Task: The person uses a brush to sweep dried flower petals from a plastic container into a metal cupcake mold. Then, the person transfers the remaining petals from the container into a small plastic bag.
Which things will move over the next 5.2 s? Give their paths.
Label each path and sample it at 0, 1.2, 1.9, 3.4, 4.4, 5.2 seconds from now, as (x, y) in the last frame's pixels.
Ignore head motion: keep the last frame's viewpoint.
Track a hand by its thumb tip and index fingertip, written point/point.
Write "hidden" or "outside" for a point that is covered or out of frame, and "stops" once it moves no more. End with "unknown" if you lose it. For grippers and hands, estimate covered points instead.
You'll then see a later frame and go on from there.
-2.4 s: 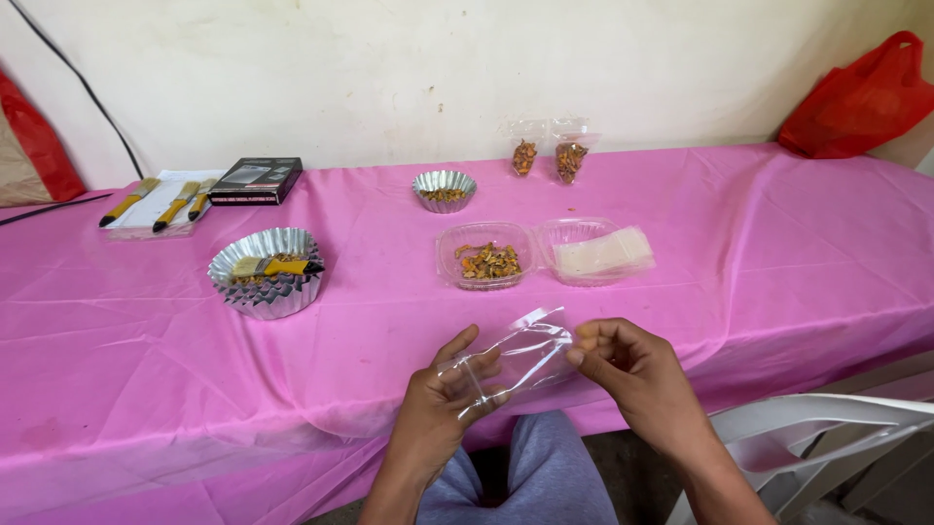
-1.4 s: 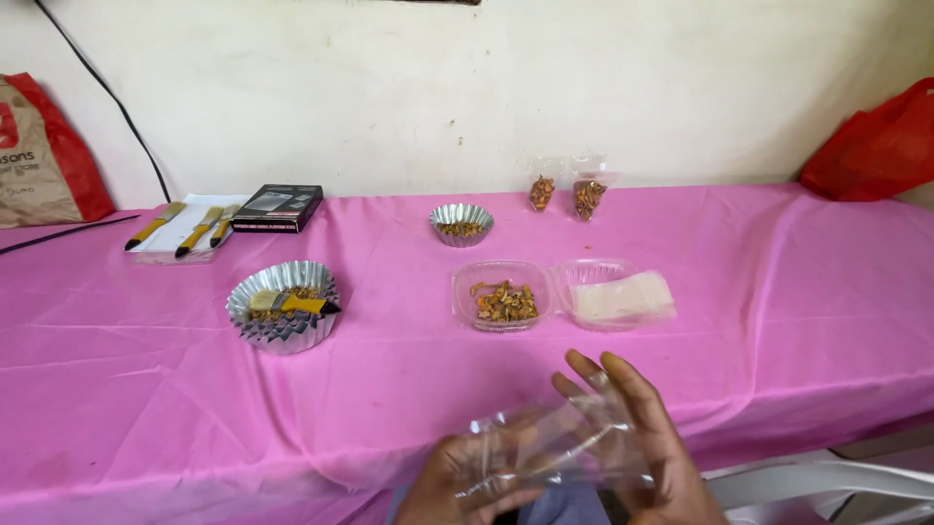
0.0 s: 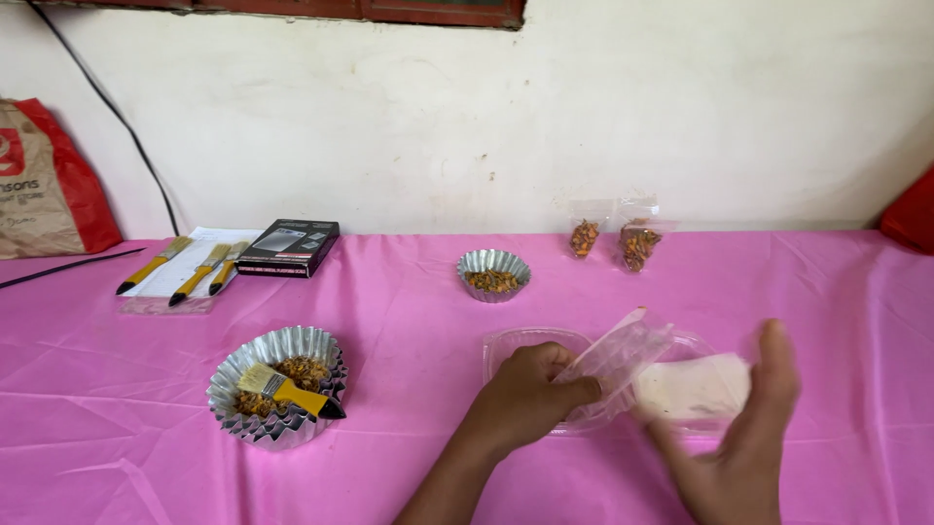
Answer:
left hand: (603, 383)/(570, 391) (490, 338)/(474, 349) (537, 395)/(559, 385) (589, 353)/(583, 353) (557, 407)/(553, 383) (546, 352)/(561, 349)
right hand: (648, 414)/(726, 344) (584, 411)/(585, 325) (594, 404)/(606, 325) (572, 405)/(601, 341) (574, 400)/(601, 339) (580, 406)/(609, 338)

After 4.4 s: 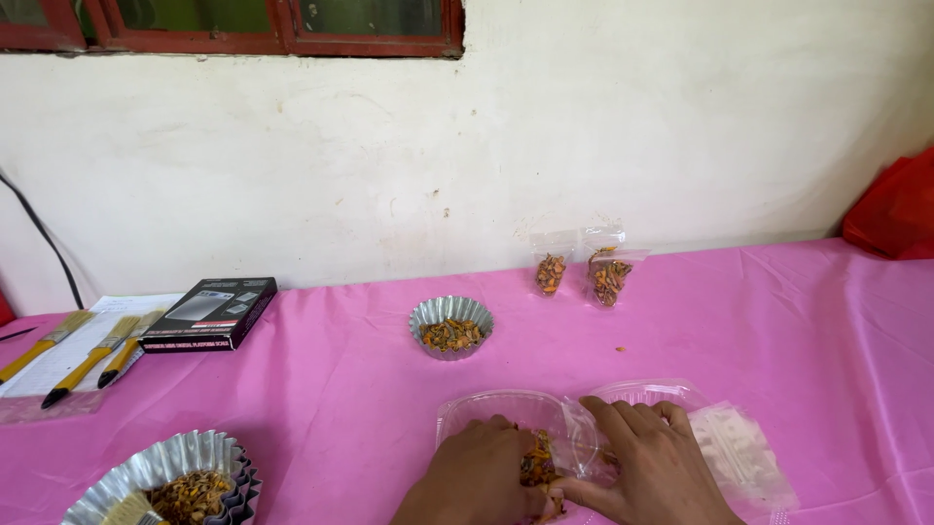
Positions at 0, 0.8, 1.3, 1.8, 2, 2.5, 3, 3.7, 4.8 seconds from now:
small clear plastic zip bag: (587, 442) (597, 448) (594, 451) (595, 447) (608, 436) (631, 424) (627, 425) (628, 421) (614, 435)
dried orange-brown petals: (537, 464) (522, 486) (547, 492) (541, 489) (539, 491) (630, 421) (557, 477) (544, 513) (531, 510)
left hand: (536, 503)/(529, 466) (516, 435)/(534, 428) (551, 452)/(554, 466) (560, 444)/(563, 438) (575, 429)/(583, 413) (597, 396)/(617, 374) (564, 479)/(542, 451) (535, 480)/(562, 468) (586, 410)/(587, 404)
right hand: (557, 485)/(581, 404) (564, 494)/(591, 403) (563, 495)/(589, 410) (559, 490)/(586, 406) (570, 474)/(604, 393) (598, 440)/(635, 373) (588, 445)/(621, 379) (592, 447)/(622, 382) (573, 477)/(607, 393)

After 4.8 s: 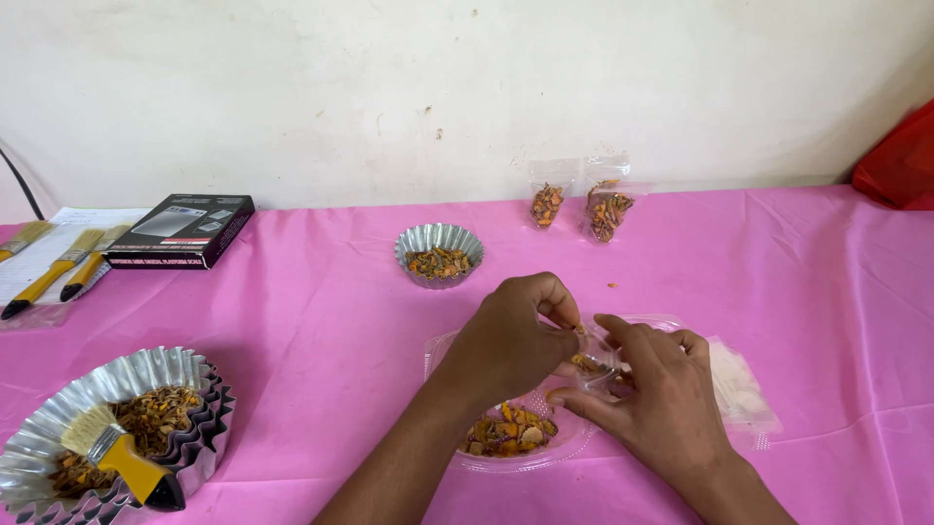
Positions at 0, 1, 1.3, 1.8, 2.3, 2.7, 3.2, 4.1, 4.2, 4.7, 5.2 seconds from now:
small clear plastic zip bag: (600, 365) (667, 344) (641, 347) (590, 364) (591, 361) (594, 361) (607, 355) (594, 361) (592, 363) (585, 367) (583, 369)
dried orange-brown petals: (511, 433) (516, 438) (516, 438) (532, 433) (537, 416) (545, 420) (538, 426) (519, 429) (519, 429) (541, 415) (547, 420)
left hand: (575, 337)/(577, 331) (631, 312)/(620, 245) (521, 313)/(521, 342) (527, 396)/(511, 400) (524, 418)/(511, 408) (541, 436)/(528, 427) (522, 419)/(525, 427) (518, 346)/(515, 361) (478, 377)/(478, 377) (516, 428)/(517, 419) (535, 425)/(522, 436)
right hand: (555, 403)/(598, 323) (632, 347)/(689, 302) (589, 385)/(646, 303) (555, 403)/(587, 327) (553, 394)/(594, 325) (557, 393)/(596, 324) (568, 390)/(607, 317) (554, 408)/(595, 321) (553, 406)/(594, 322) (548, 403)/(589, 331) (552, 399)/(590, 330)

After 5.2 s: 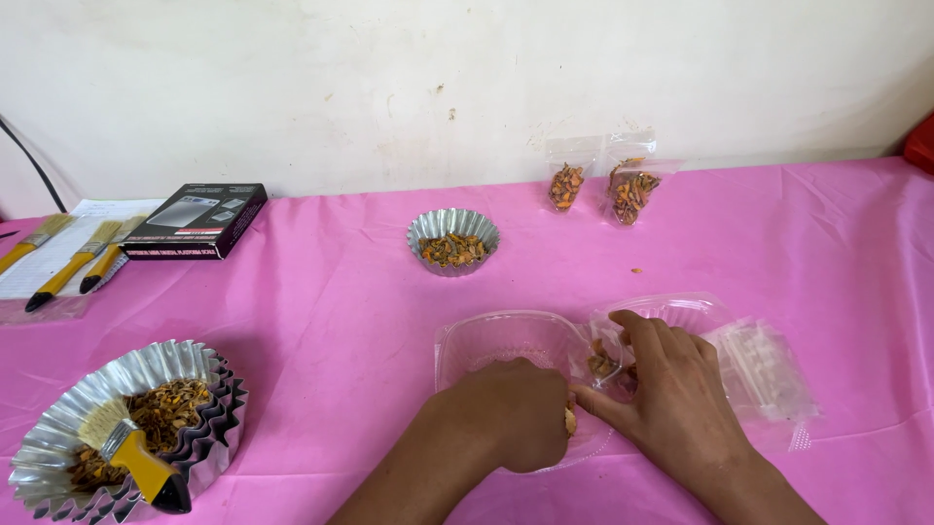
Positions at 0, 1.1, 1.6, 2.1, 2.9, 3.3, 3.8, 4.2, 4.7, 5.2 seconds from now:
dried orange-brown petals: (569, 419) (571, 420) (575, 420) (580, 367) (596, 369) (595, 368) (594, 373) (597, 371) stops
left hand: (555, 422)/(541, 433) (563, 433)/(564, 427) (571, 421)/(554, 422) (542, 365)/(519, 374) (567, 349)/(589, 362) (489, 388)/(504, 378) (501, 409)/(513, 391) (506, 404)/(536, 408) (540, 430)/(530, 413) (576, 355)/(593, 359)
right hand: (574, 393)/(614, 320) (576, 403)/(617, 321) (578, 408)/(621, 318) (570, 425)/(605, 326) (574, 413)/(615, 323) stops

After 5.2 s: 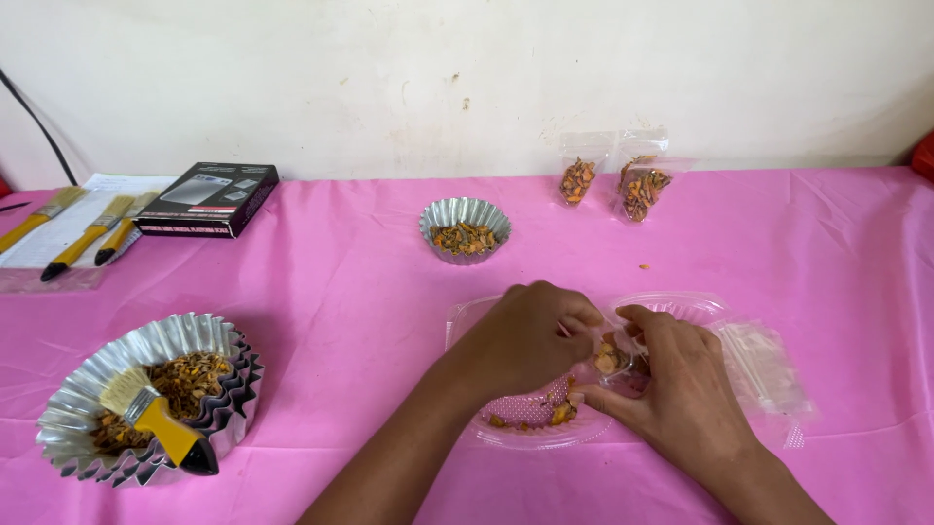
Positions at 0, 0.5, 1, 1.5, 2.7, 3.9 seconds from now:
small clear plastic zip bag: (617, 354) (614, 352) (612, 356) (614, 356) (661, 352) (668, 346)
dried orange-brown petals: (610, 354) (606, 352) (604, 356) (607, 357) (657, 351) (665, 344)
left hand: (584, 339)/(599, 344) (565, 409)/(558, 406) (561, 331)/(562, 346) (568, 349)/(558, 363) (558, 291)/(515, 327) (553, 364)/(542, 377)
right hand: (576, 399)/(619, 315) (579, 386)/(624, 311) (574, 394)/(618, 311) (578, 400)/(622, 313) (620, 398)/(671, 304) (636, 375)/(674, 300)

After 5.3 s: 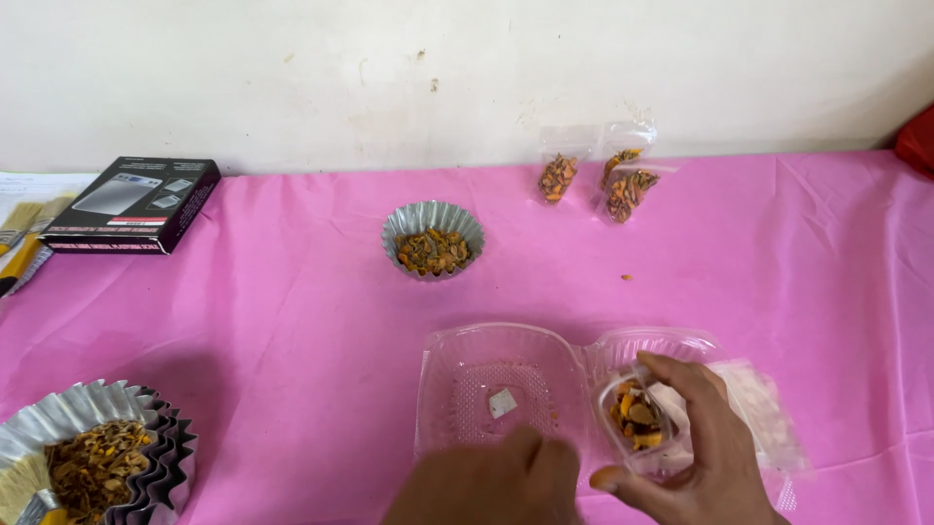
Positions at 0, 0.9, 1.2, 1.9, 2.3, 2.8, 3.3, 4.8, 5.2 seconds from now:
small clear plastic zip bag: (639, 417) (682, 410) (675, 408) (643, 415) (638, 432) (601, 432) (606, 428) (620, 429) (615, 424)
dried orange-brown petals: (638, 417) (679, 415) (672, 414) (643, 417) (637, 436) (605, 438) (610, 434) stops
left hand: (557, 504)/(540, 481) (526, 457)/(529, 449) (542, 454)/(532, 453) (555, 404)/(552, 407) (533, 434)/(515, 443) (479, 446)/(483, 442) (525, 439)/(482, 436) (566, 415)/(547, 429) (503, 461)/(514, 452)
right hand: (600, 474)/(644, 358) (665, 452)/(691, 357) (654, 458)/(683, 358) (633, 470)/(652, 361) (624, 481)/(636, 375) (599, 435)/(592, 386) (600, 470)/(598, 384) (593, 488)/(614, 379) (585, 493)/(610, 378)

